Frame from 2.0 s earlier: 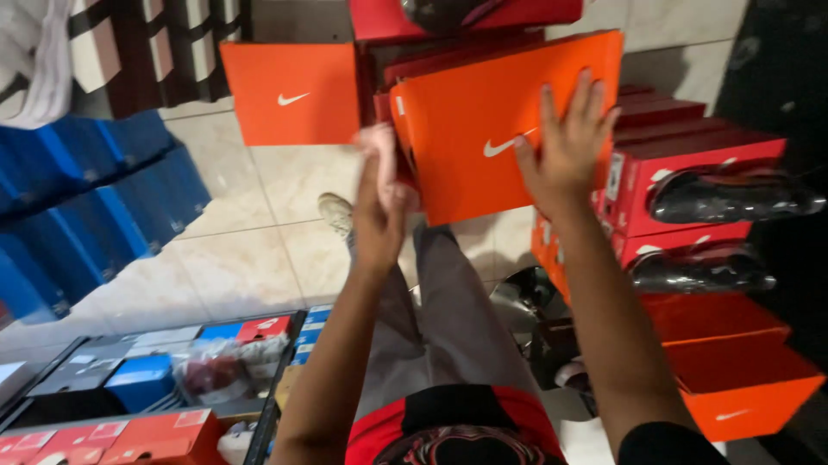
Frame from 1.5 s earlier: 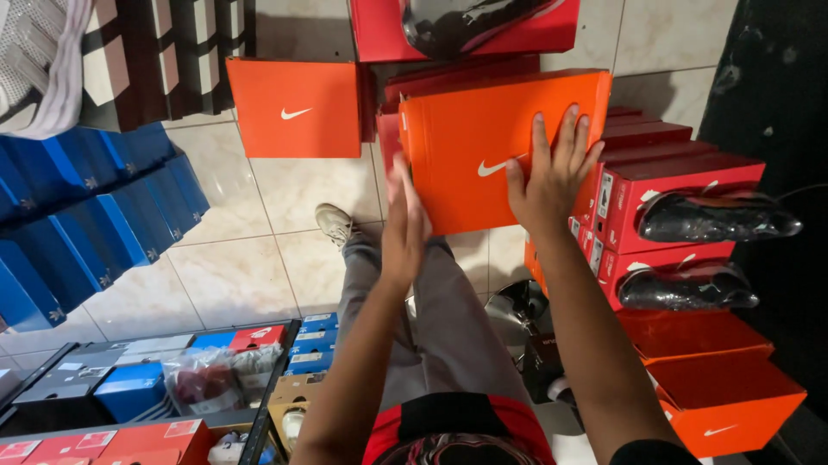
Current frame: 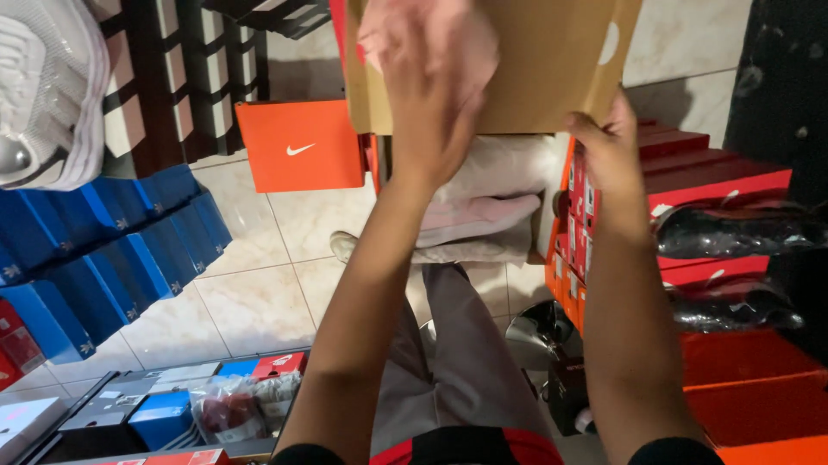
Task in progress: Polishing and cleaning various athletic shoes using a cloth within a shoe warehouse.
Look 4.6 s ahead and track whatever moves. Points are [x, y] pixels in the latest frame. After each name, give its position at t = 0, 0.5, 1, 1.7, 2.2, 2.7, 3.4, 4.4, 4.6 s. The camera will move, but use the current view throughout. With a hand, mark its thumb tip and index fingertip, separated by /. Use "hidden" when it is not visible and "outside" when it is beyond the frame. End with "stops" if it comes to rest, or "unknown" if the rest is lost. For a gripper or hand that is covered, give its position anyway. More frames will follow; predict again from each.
pink cloth: [433, 45] [422, 18] [464, 14] [509, 37] [400, 44] [412, 43] [420, 95] [318, 335] [303, 333]
orange Nike shoebox: [476, 161] [488, 158] [474, 163] [473, 170] [453, 174] [459, 170] [471, 185] [417, 238] [451, 260]
left hand: [469, 100]/[435, 48] [461, 45]/outside [516, 61]/outside [540, 96]/[543, 29] [467, 85]/[432, 28] [468, 87]/[448, 19] [425, 127]/[423, 94] [334, 294]/[339, 268] [291, 271]/[332, 301]
right hand: [565, 117]/[585, 77] [577, 126]/[595, 81] [574, 132]/[584, 93] [569, 140]/[574, 104] [546, 144]/[555, 107] [551, 142]/[559, 107] [553, 141]/[563, 118] [513, 209]/[539, 187] [519, 237]/[537, 211]

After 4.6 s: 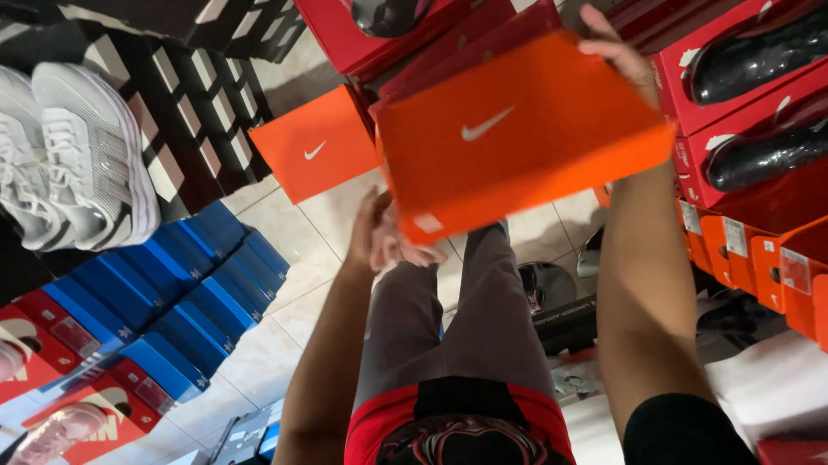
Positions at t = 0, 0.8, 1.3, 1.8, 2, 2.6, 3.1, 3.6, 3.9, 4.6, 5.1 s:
pink cloth: [401, 245] [368, 283] [440, 193] [607, 154] [622, 120] [605, 120] [564, 117] [384, 233] [243, 284] [298, 145] [273, 147]
orange Nike shoebox: [517, 136] [454, 190] [557, 149] [722, 110] [755, 101] [724, 79] outside outside outside hidden hidden
smaller orange Nike shoebox: [314, 145] [314, 145] [314, 145] [314, 145] [314, 145] [314, 145] [314, 145] [314, 145] [314, 145] [285, 134] [261, 142]
left hand: [375, 193]/[417, 212] [384, 239]/[382, 226] [484, 148]/[463, 113] [653, 119]/[632, 118] [664, 97]/[654, 81] [637, 100]/[630, 82] [560, 90]/[559, 85] [346, 224]/[371, 201] [222, 283]/[248, 252] [250, 160]/[242, 163] [217, 175]/[217, 176]
right hand: [582, 86]/[593, 43] [517, 194]/[532, 155] [620, 158]/[629, 125] [737, 136]/[742, 133] [767, 126]/[761, 123] [742, 87]/[733, 99] [711, 120]/[732, 111] [402, 259]/[399, 177] [274, 339]/[240, 275] [297, 136]/[300, 133] [271, 142]/[286, 142]

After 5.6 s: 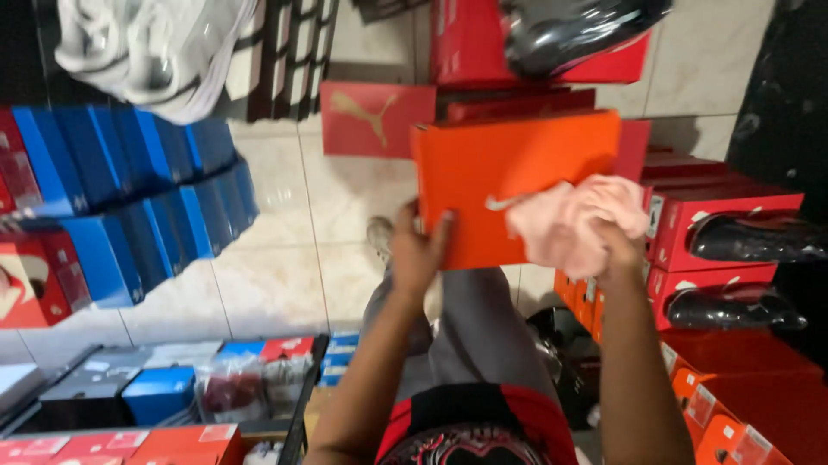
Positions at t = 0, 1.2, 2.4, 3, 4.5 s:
pink cloth: [576, 222] [610, 112] [573, 131] [554, 173] [555, 187]
smaller orange Nike shoebox: [515, 187] [576, 182] [540, 194] [545, 186] [516, 173]
left hand: [448, 210]/[422, 199] [529, 181]/[500, 156] [499, 181]/[474, 162] [480, 176]/[474, 161] [481, 170]/[455, 148]
right hand: [572, 219]/[601, 177] [584, 123]/[596, 103] [547, 169]/[553, 129] [511, 212]/[525, 172] [506, 250]/[523, 204]

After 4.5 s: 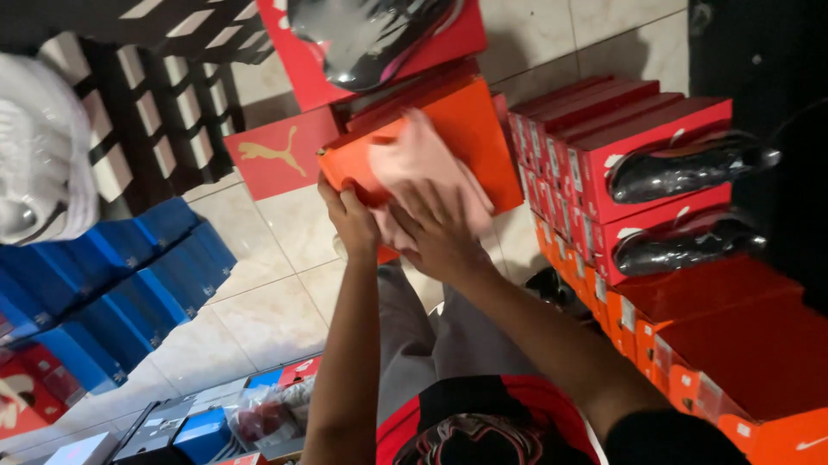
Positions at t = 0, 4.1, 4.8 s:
pink cloth: [424, 174] [437, 269] [414, 85]
smaller orange Nike shoebox: [420, 161] [484, 233] [421, 171]
left hand: [345, 180]/[321, 165] [386, 228]/[424, 172] [353, 134]/[359, 64]
right hand: [397, 245]/[395, 199] [435, 291]/[448, 252] [366, 102]/[420, 53]

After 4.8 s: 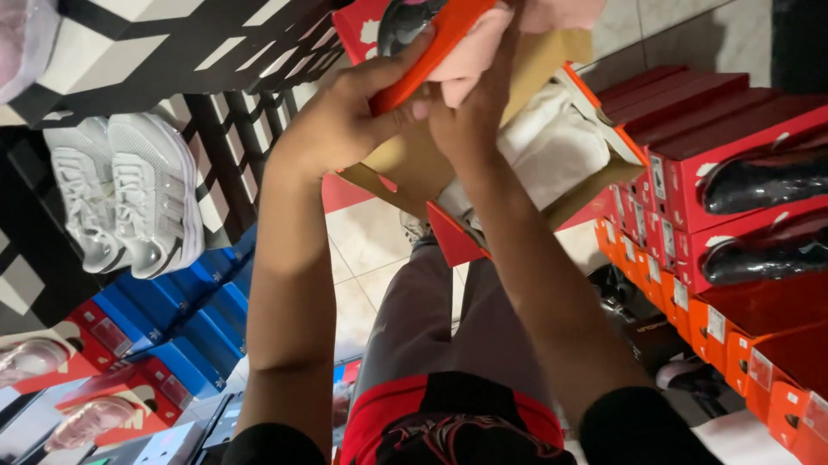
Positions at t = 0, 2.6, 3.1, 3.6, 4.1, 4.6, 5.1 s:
pink cloth: [485, 45] [528, 90] [524, 338] [500, 346] [528, 360] [664, 344] [644, 314]
smaller orange Nike shoebox: [498, 142] [490, 141] [522, 224] [506, 245] [533, 265] [702, 279] [698, 261]
left hand: [423, 109]/[426, 30] [413, 97]/[414, 36] [446, 235]/[442, 162] [475, 256]/[447, 214] [517, 273]/[488, 230] [683, 268]/[653, 239] [685, 249]/[659, 224]
right hand: [433, 73]/[492, 7] [479, 141]/[484, 119] [531, 313]/[514, 306] [491, 310]/[490, 300] [530, 333]/[519, 317] [702, 325]/[707, 310] [683, 299]/[682, 290]

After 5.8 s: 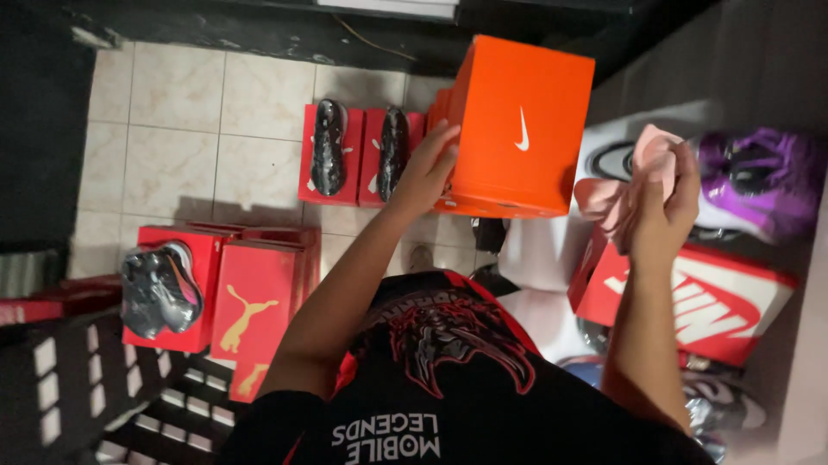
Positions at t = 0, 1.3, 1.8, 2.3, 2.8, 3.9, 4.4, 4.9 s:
pink cloth: [631, 187] [138, 337] [172, 256] [163, 262] [171, 302] outside outside outside
red Puma shoebox: [182, 323] [182, 323] [155, 256] [141, 262] [133, 305] [67, 228] [30, 235] [24, 235]
left hand: [459, 144]/[457, 122] [112, 398]/[117, 389] [139, 303]/[140, 306] [95, 312]/[102, 308] [57, 368]/[53, 369] [25, 287]/[43, 282] outside outside
right hand: [652, 165]/[672, 143] [128, 336]/[116, 313] [146, 245]/[156, 237] [137, 249]/[160, 253] [141, 281]/[162, 278] outside [23, 280]/outside outside

